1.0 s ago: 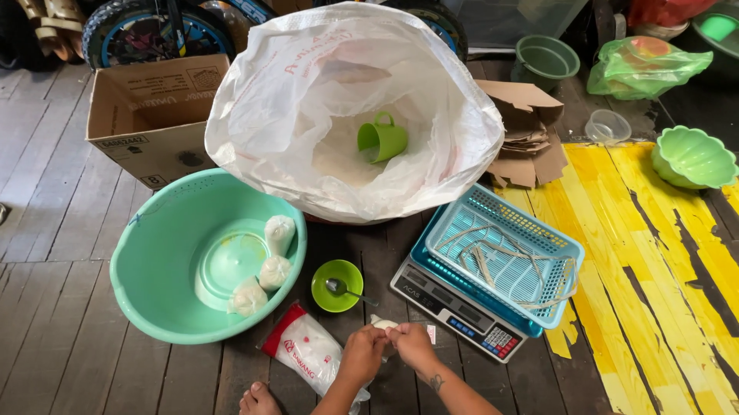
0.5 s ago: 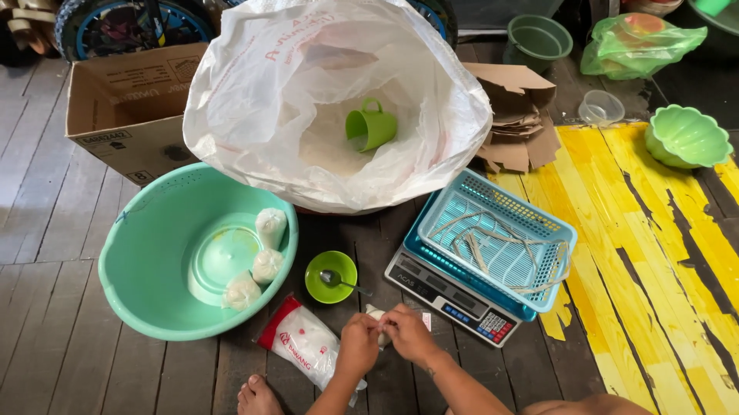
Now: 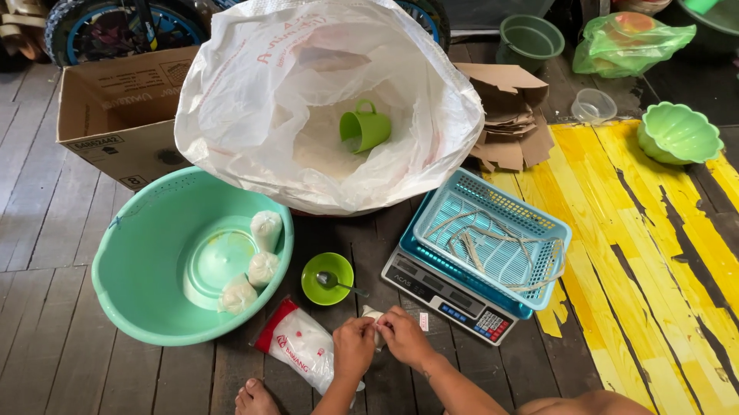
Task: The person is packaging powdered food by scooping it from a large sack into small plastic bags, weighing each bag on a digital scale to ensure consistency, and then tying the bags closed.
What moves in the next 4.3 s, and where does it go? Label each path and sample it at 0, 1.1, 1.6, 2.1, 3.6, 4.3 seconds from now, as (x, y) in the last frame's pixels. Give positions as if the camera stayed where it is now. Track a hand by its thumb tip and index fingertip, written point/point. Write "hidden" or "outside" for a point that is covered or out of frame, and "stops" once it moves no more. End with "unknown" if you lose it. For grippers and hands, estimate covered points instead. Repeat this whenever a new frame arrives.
small plastic bag of white powder: (373, 322) (380, 322) (385, 319) (380, 322) (211, 235) (210, 293)
left hand: (370, 327)/(373, 320) (375, 331)/(377, 339) (375, 328)/(384, 326) (364, 333)/(369, 320) (225, 242)/(187, 235) (215, 298)/(202, 300)
right hand: (380, 325)/(380, 330) (383, 329)/(383, 334) (390, 330)/(389, 332) (397, 327)/(395, 328) (392, 301)/(389, 295) (387, 332)/(380, 330)

